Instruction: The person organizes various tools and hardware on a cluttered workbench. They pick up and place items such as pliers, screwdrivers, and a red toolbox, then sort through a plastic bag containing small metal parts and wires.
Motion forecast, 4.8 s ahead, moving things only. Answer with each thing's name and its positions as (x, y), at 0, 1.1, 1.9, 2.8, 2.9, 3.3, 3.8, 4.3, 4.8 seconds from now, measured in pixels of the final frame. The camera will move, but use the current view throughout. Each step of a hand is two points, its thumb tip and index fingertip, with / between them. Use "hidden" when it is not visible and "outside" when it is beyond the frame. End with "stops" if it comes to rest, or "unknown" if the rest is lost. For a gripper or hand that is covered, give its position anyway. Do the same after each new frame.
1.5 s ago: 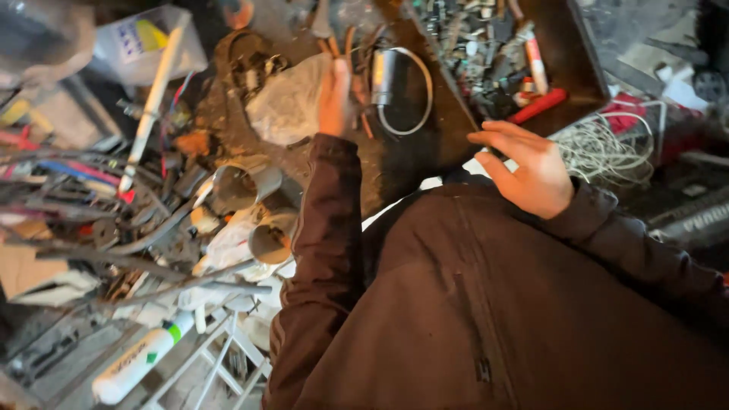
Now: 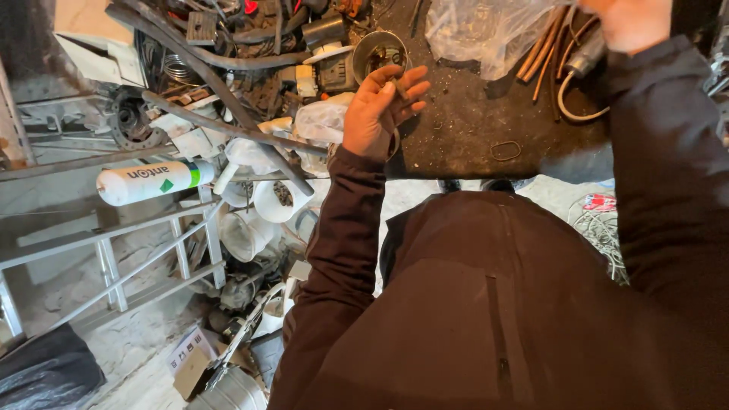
handful of steel bolts: hidden hidden hidden hidden hidden hidden hidden outside (688, 46)
left hand: (387, 84)/(397, 70) (351, 70)/(349, 58) (471, 127)/(469, 112) (669, 116)/(658, 103) (679, 115)/(660, 98) (720, 128)/(695, 86) (709, 93)/(686, 67) outside (693, 9)/(703, 32)
right hand: (582, 10)/outside (473, 86)/(483, 63) (606, 35)/(629, 10) outside outside outside outside outside outside

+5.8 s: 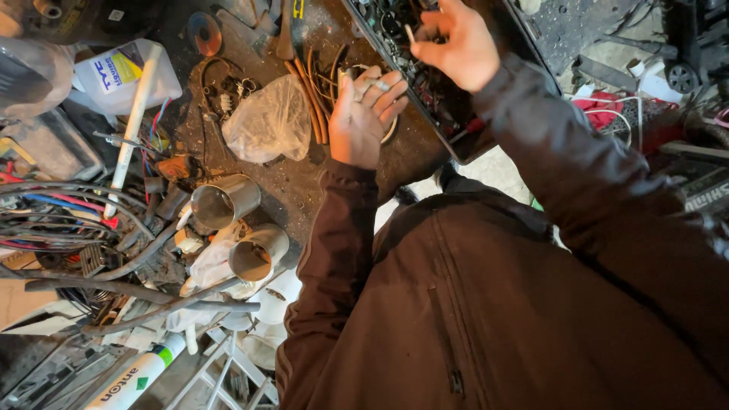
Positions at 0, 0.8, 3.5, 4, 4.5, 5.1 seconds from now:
handful of steel bolts: (370, 88) (397, 81) (364, 118) (366, 121) hidden hidden
short copper pipe: (454, 29) (454, 29) (454, 29) (431, 35) (402, 42) (315, 80)
left hand: (344, 79)/(381, 74) (354, 72)/(404, 61) (342, 93)/(364, 100) (343, 96)/(366, 103) (391, 84)/(400, 91) (335, 97)/(336, 103)
right hand: (417, 55)/(416, 14) (475, 65)/(477, 43) (485, 61)/(470, 37) unknown

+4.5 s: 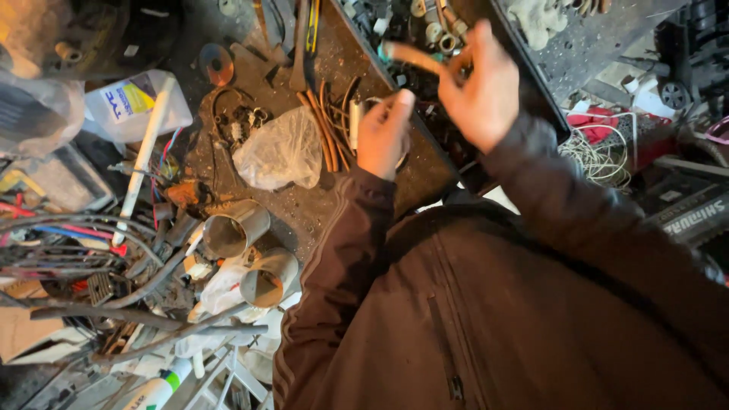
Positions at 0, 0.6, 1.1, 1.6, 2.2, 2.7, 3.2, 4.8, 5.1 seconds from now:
short copper pipe: (415, 57) (325, 90) (325, 84) (343, 116) stops
left hand: (404, 98)/(412, 105) (345, 108)/(345, 113) (336, 104)/(321, 111) (383, 135)/(380, 123) (338, 153)/(325, 159) (362, 160)/(359, 160) (446, 158)/(434, 133) (362, 144)/(360, 140) (367, 145)/(367, 141)
right hand: (448, 71)/(469, 30) (431, 18)/outside unknown

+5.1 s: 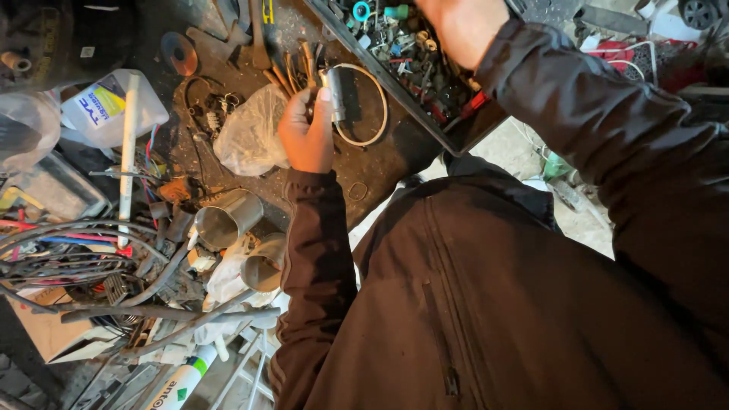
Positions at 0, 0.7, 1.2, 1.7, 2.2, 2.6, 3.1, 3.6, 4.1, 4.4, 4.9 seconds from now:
handful of steel bolts: hidden hidden (358, 112) (362, 103) (342, 109) (344, 111) (345, 111) (342, 111) (342, 114) (339, 116) (347, 114)
left hand: (323, 93)/(325, 91) (329, 100)/(331, 99) (310, 97)/(363, 89) (327, 83)/(372, 83) (310, 92)/(347, 95) (312, 92)/(348, 95) (316, 92)/(351, 95) (313, 93)/(349, 96) (315, 93)/(351, 97) (310, 98)/(345, 99) (304, 101)/(352, 92)
right hand: (433, 15)/(426, 4) (413, 33)/(416, 14) (414, 86)/(394, 74) (395, 64)/(387, 18) (413, 63)/(399, 35) (422, 74)/(412, 45) (424, 66)/(406, 56) (428, 40)/(420, 13) (404, 24)/(389, 5) (416, 32)/(393, 21) (409, 56)/(404, 36)

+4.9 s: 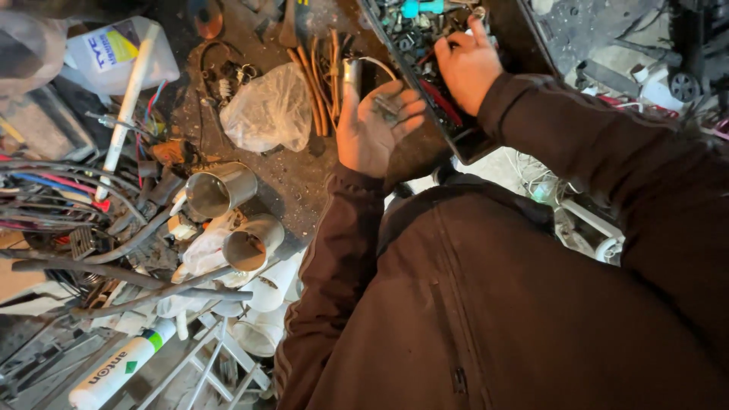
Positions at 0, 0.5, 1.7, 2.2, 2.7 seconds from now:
handful of steel bolts: (385, 109) (312, 148) hidden hidden hidden
left hand: (344, 88)/(393, 88) (249, 164)/(307, 125) (171, 371)/(191, 328) (192, 268)/(208, 250) (469, 63)/(485, 42)
right hand: (449, 61)/(448, 40) (344, 150)/(344, 91) (223, 293)/(209, 281) (326, 221)/(317, 207) (533, 114)/(539, 98)

